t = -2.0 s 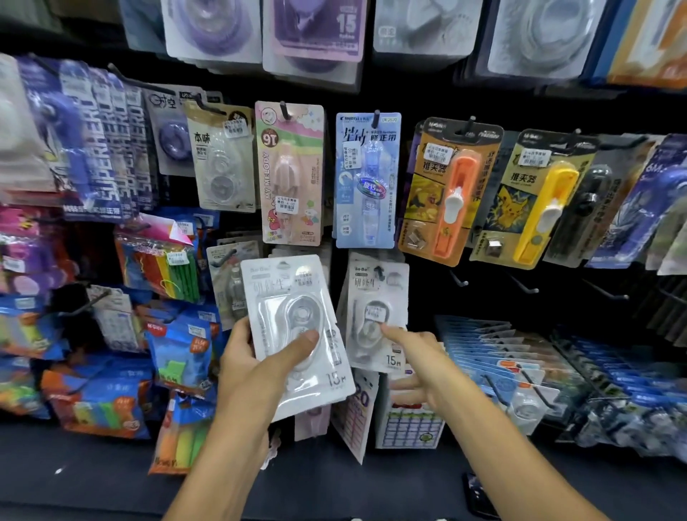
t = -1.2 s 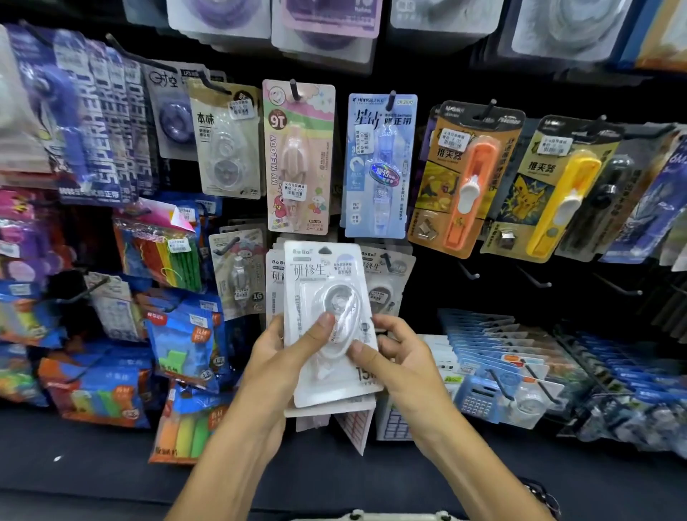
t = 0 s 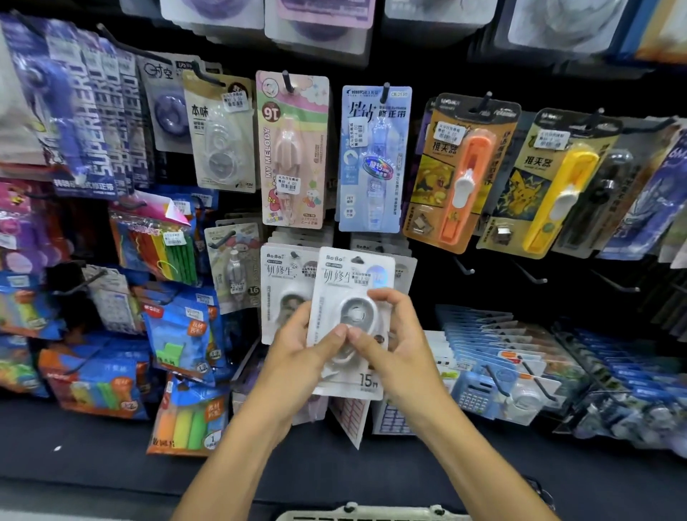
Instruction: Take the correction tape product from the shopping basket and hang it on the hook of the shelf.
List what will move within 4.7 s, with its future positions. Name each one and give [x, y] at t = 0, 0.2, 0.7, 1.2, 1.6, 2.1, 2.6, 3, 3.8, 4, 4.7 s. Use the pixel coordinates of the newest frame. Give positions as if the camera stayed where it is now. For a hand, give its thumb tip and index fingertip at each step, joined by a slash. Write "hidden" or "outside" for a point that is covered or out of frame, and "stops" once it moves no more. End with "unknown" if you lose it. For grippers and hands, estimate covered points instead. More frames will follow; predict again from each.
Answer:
white correction tape pack: [352, 322] [382, 314] [377, 293] [377, 290] [364, 322] stops
white correction tape pack: [288, 292] [288, 292] [293, 294] [295, 295] [296, 339] stops
left hand: [347, 327]/[349, 300] [330, 319]/[321, 276] [316, 348]/[309, 284] [318, 349]/[311, 286] [350, 449]/[344, 414] outside outside outside outside outside outside
right hand: [345, 331]/[364, 298] [381, 315]/[394, 283] [383, 325]/[394, 284] [367, 319]/[359, 282] [394, 508]/[389, 488] outside outside outside outside outside outside

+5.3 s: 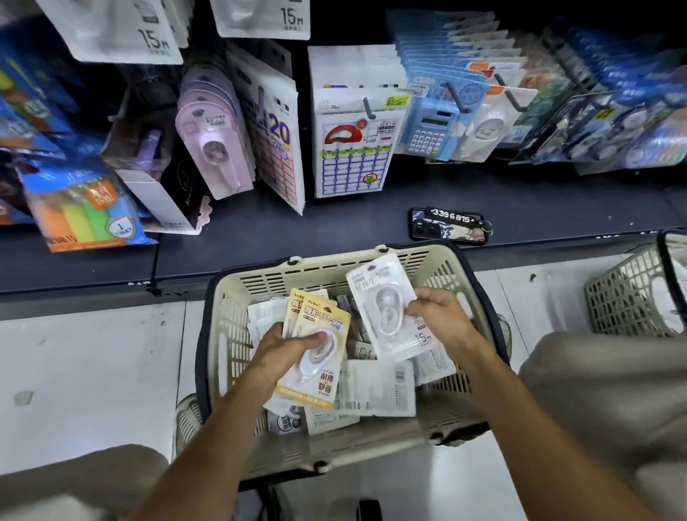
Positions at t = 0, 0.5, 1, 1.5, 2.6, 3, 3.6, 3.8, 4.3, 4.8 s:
yellow correction tape pack: [297, 322] hidden hidden hidden hidden hidden hidden hidden outside outside
yellow correction tape pack: [316, 352] [304, 389] [272, 325] hidden hidden outside outside outside outside outside
white correction tape pack: [389, 307] [310, 333] [299, 330] [321, 342] outside outside outside outside hidden hidden
yellow correction tape pack: hidden hidden [382, 345] [308, 301] hidden hidden hidden hidden hidden hidden
left hand: [327, 334]/[312, 327] [329, 330]/[308, 327] [314, 319]/[270, 320] [320, 303]/[309, 289] outside outside outside outside outside outside
right hand: [403, 313]/[396, 304] [335, 336]/[333, 339] [403, 342]/[408, 338] [327, 314]/[328, 273] outside outside outside outside outside outside

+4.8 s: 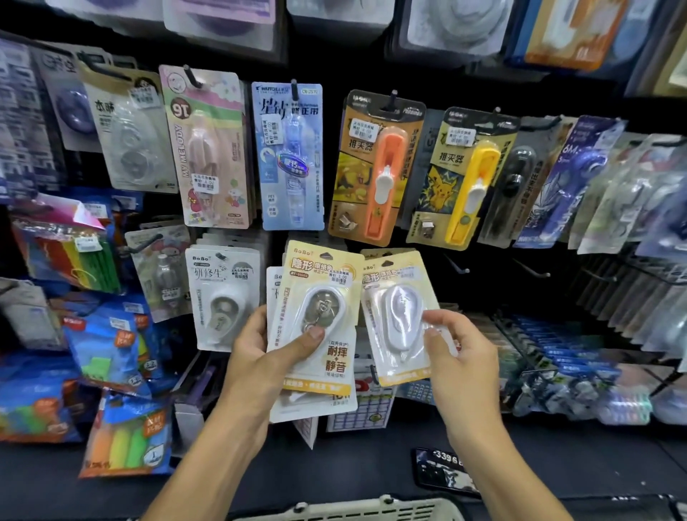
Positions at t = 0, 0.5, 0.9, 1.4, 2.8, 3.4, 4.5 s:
yellow correction tape pack: [317, 319] [344, 327] [405, 322] [383, 279] stops
yellow correction tape pack: [401, 318] [385, 259] hidden hidden hidden hidden hidden
left hand: [323, 341]/[304, 305] [352, 343]/[330, 314] [297, 322]/[304, 305] [306, 330]/[316, 314] outside outside outside
right hand: [437, 330]/[425, 318] [350, 345]/[382, 302] [437, 328]/[427, 312] [337, 349]/[361, 308] outside outside outside

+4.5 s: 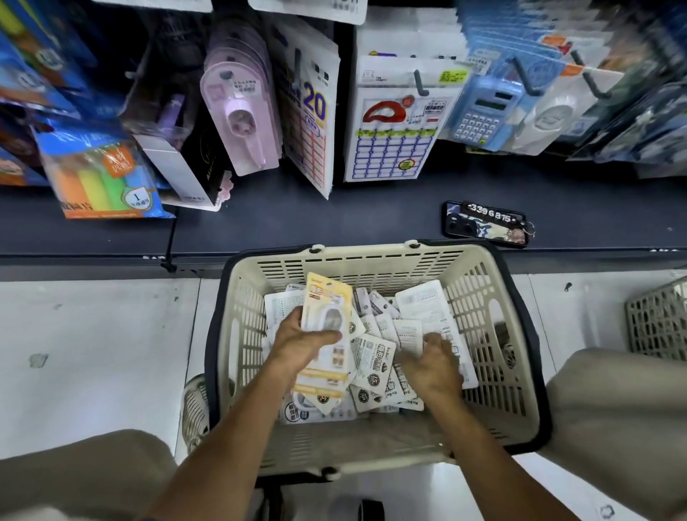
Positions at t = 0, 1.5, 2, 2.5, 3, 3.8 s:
stack of yellow correction tape packs: [325, 333] [320, 347] [318, 338] [333, 355] [322, 351] [370, 156]
yellow correction tape pack: hidden hidden hidden hidden [378, 362] outside
left hand: [342, 340]/[329, 316] [338, 340]/[318, 321] [336, 332]/[317, 310] [350, 332]/[336, 328] [341, 334]/[321, 321] [423, 116]/[375, 73]
right hand: [394, 348]/[418, 345] [381, 377]/[388, 370] [388, 307]/[367, 316] [357, 316]/[352, 333] [380, 368]/[378, 345] outside

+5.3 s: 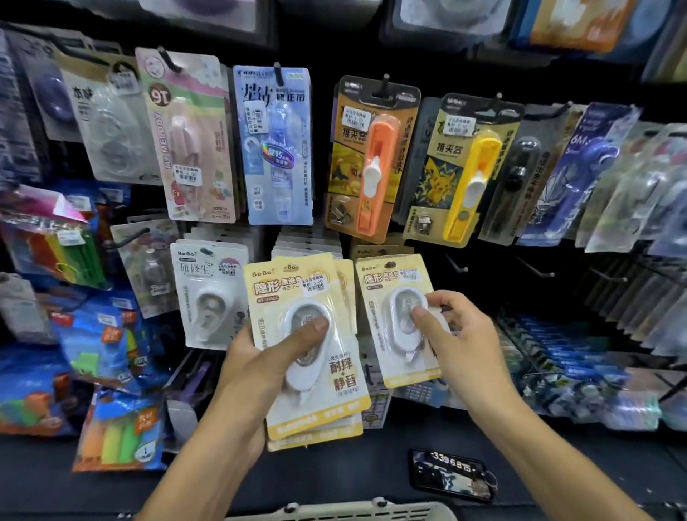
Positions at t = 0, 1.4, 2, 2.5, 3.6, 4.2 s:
stack of yellow correction tape packs: [306, 344] [317, 341] [327, 389] [314, 351] [391, 299] [366, 274]
yellow correction tape pack: hidden [391, 314] [409, 282] hidden hidden hidden
yellow correction tape pack: hidden [316, 326] [362, 318] [390, 317] hidden hidden
left hand: [326, 335]/[310, 305] [314, 343]/[303, 312] [319, 336]/[327, 319] [287, 320]/[294, 300] [303, 345]/[312, 286] [296, 365]/[302, 297]
right hand: [413, 311]/[418, 296] [409, 348]/[406, 318] [393, 340]/[393, 303] [411, 341]/[410, 299] [392, 363]/[377, 318] [356, 355]/[346, 333]

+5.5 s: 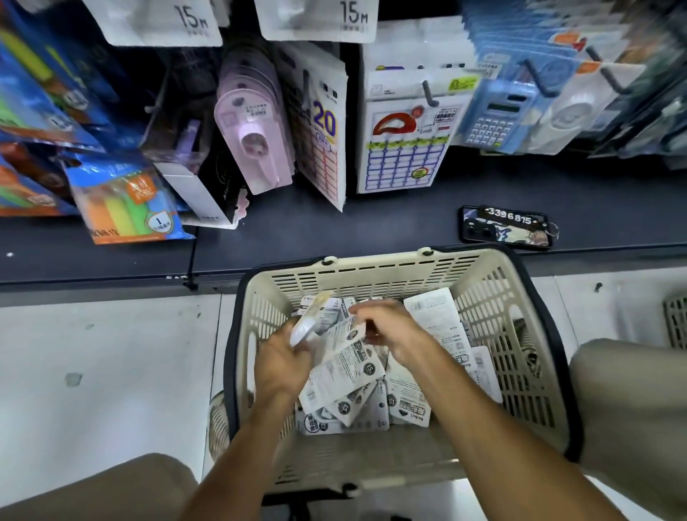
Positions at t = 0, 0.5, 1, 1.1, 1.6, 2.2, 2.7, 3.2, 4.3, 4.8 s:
stack of yellow correction tape packs: [310, 319] [324, 383] [333, 363] [335, 365] [317, 320] [348, 364] [340, 359] [354, 347] outside outside
yellow correction tape pack: [408, 392] [408, 392] [408, 392] [408, 392] [408, 392] [408, 392] [407, 381] [445, 289] hidden hidden
left hand: [312, 334]/[310, 324] [333, 376]/[323, 356] [342, 327]/[335, 326] [354, 353]/[343, 340] [334, 344]/[302, 314] [363, 353]/[348, 336] [353, 349]/[330, 331] [371, 331]/[346, 318] outside unknown
right hand: [354, 324]/[348, 316] [366, 346]/[369, 329] [372, 322]/[356, 320] [370, 324]/[357, 318] [355, 374]/[345, 370] [365, 321]/[370, 337] [425, 365]/[402, 352] [468, 274]/[471, 286] outside outside

